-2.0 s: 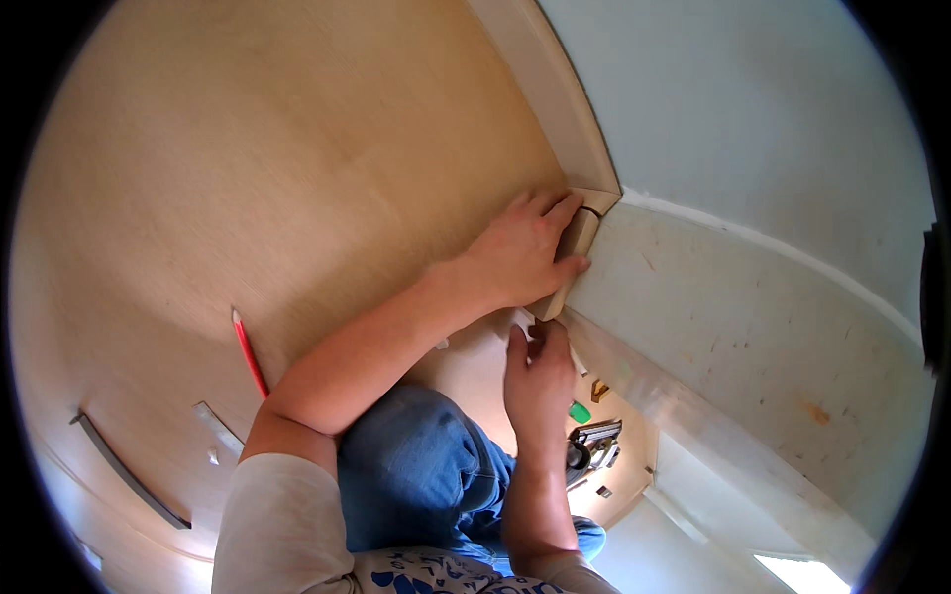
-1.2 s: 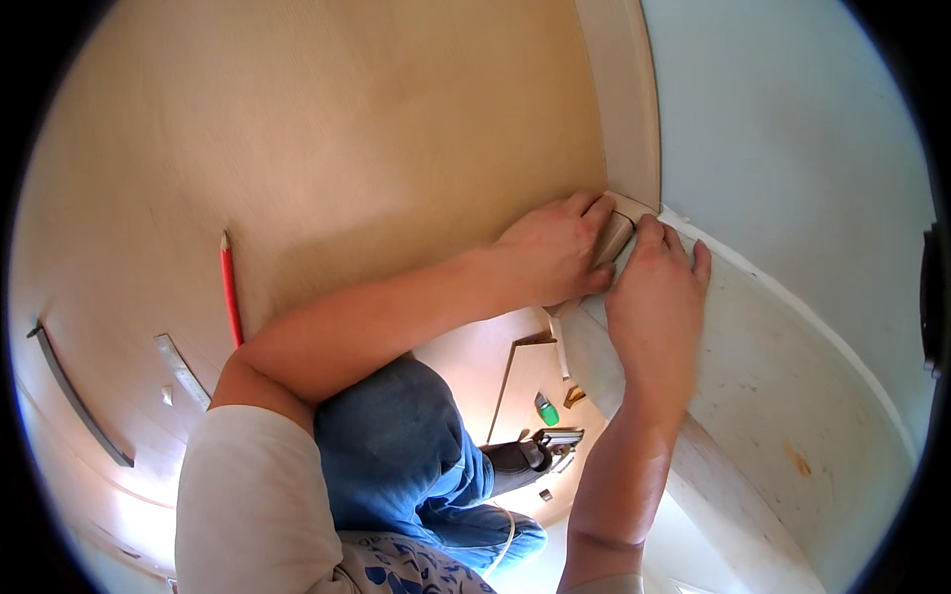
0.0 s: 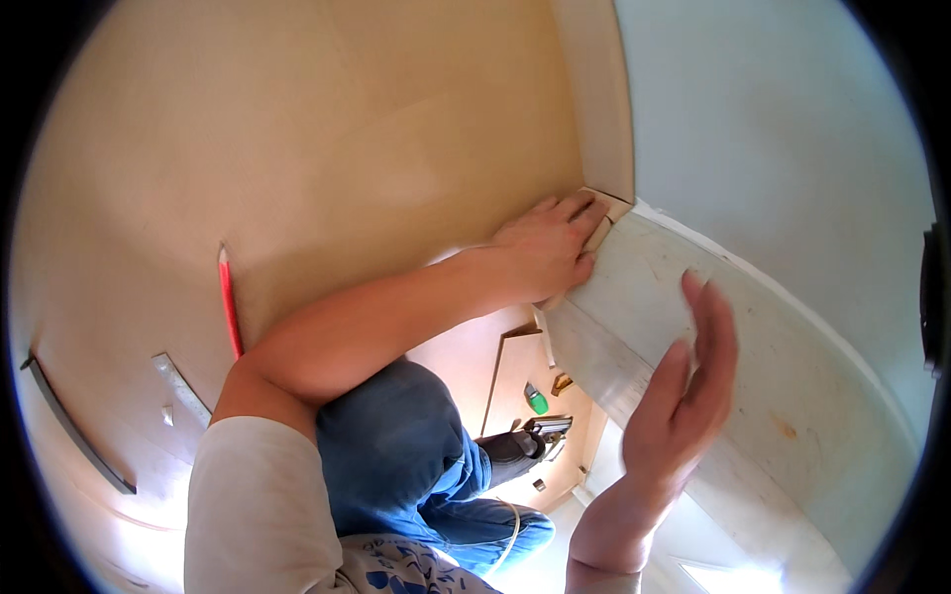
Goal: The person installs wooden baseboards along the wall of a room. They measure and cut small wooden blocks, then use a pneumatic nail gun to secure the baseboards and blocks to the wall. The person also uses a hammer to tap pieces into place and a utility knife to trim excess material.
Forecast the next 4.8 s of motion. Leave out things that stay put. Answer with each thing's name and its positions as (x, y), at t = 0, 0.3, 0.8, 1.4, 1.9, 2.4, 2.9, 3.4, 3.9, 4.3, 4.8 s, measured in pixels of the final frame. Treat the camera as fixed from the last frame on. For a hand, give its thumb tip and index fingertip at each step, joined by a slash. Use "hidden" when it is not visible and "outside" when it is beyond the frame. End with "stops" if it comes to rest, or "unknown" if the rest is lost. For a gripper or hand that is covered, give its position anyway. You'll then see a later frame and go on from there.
short wooden baseboard piece: (585, 255) (579, 253) (569, 256) (566, 259) (557, 255) (575, 255) (585, 249) (588, 244) (596, 245) stops
silver pneumatic nail gun: (547, 431) (547, 431) (547, 431) (554, 436) (546, 429) (587, 458) (686, 501) (748, 162) (693, 157) (660, 170) (664, 159)
left hand: (589, 258)/(597, 206) (585, 256)/(595, 201) (579, 252)/(593, 197) (573, 252)/(590, 202) (569, 236)/(590, 189) (585, 252)/(595, 199) (588, 252)/(595, 204) (589, 249)/(597, 200) (586, 262)/(595, 213) stops
right hand: (692, 349)/(703, 289) (581, 433)/(584, 407) (537, 448)/(555, 433) (518, 443)/(552, 436) (532, 442)/(524, 443) (573, 475)/(586, 474) (647, 536)/(684, 511) (796, 216)/(761, 109) (729, 195)/(705, 167) (694, 194)/(682, 173) (693, 185)/(680, 162)

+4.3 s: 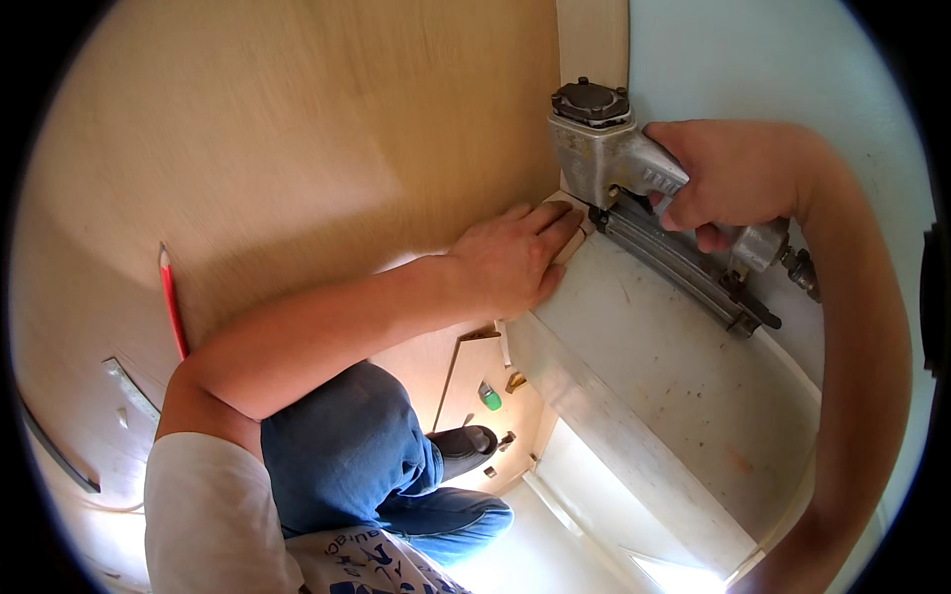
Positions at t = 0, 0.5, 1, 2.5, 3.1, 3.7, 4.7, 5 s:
short wooden baseboard piece: (565, 254) (567, 250) (568, 252) (542, 262) (530, 273) (530, 265) stops
silver pneumatic nail gun: (649, 190) (656, 177) (654, 175) (626, 176) (488, 422) (451, 396) (477, 406) (477, 406)
left hand: (556, 268)/(573, 212) (555, 268)/(575, 215) (560, 266)/(575, 212) (545, 256)/(548, 214) (551, 242)/(550, 190) (543, 267)/(555, 198) (547, 266)/(556, 198) (540, 269)/(554, 199)
right hand: (683, 221)/(672, 195) (685, 212)/(673, 184) (685, 208)/(666, 177) (636, 217)/(631, 135) (475, 465)/(496, 457) (463, 402)/(476, 390) (466, 289)/(455, 306) (467, 296)/(463, 299)

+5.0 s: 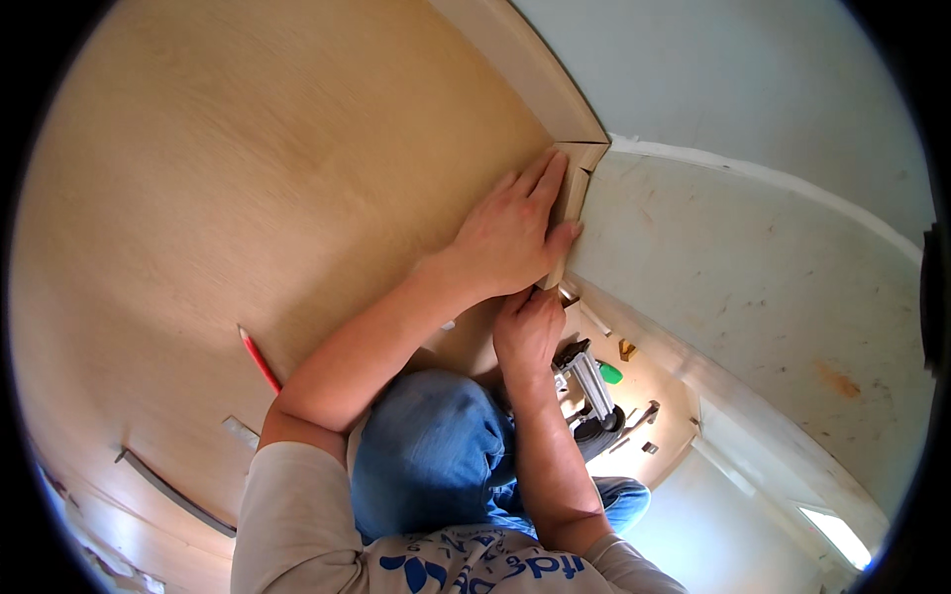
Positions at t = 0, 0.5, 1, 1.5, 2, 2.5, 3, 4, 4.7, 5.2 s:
short wooden baseboard piece: (568, 223) (568, 221) (563, 219) (551, 221) (551, 221) (552, 215) (475, 231) (382, 263) (659, 460) (630, 339)
silver pneumatic nail gun: (581, 385) (581, 385) (581, 385) (556, 381) (651, 425) (629, 421) (624, 410) (622, 417) (639, 442) (645, 446)
left hand: (568, 228)/(552, 156) (571, 231)/(553, 155) (569, 222)/(554, 153) (539, 158)/(533, 136) (520, 146)/(506, 142) (529, 248)/(498, 179) (413, 221)/(420, 185) (387, 245)/(355, 199) (628, 441)/(647, 409) (601, 325)/(605, 306)
right hand: (523, 279)/(526, 284) (522, 287)/(526, 278) (533, 353)/(559, 326) (534, 420)/(551, 397) (634, 454)/(644, 447) (616, 438)/(622, 434) (603, 429)/(620, 421) (626, 442)/(627, 439) (622, 459)/(630, 453) (620, 458)/(624, 454)

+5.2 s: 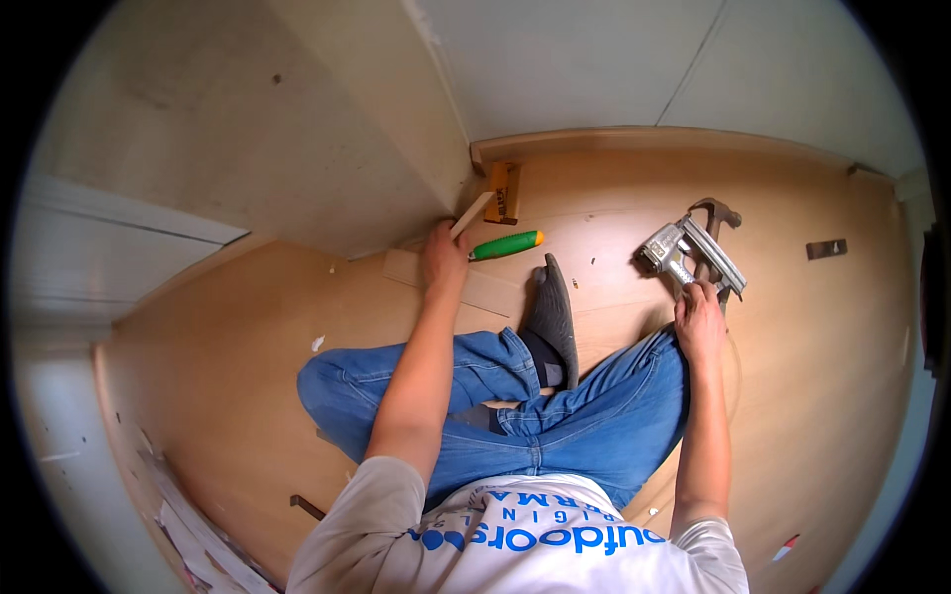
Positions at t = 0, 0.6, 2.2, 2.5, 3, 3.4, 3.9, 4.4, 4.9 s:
short wooden baseboard piece: (471, 215) (471, 201) (472, 198) (472, 197) (465, 205) (465, 205) (465, 205) (456, 231) (433, 242)
silver pneumatic nail gun: (688, 255) (692, 257) (689, 256) (686, 260) (686, 268) (651, 271) stops
left hand: (463, 232)/(450, 222) (466, 225)/(450, 235) (469, 230)/(459, 236) (470, 230)/(461, 230) (427, 229)/(422, 214) (291, 368)/(288, 346) (382, 283)/(385, 258) (456, 295)/(458, 289) (441, 290)/(447, 281)
right hand: (686, 297)/(689, 288) (680, 296)/(687, 289) (677, 295)/(684, 290) (678, 294)/(684, 290) (686, 295)/(691, 290) (641, 203)/(641, 192) (541, 221)/(541, 206) (502, 207)/(486, 176) (510, 221)/(502, 210)

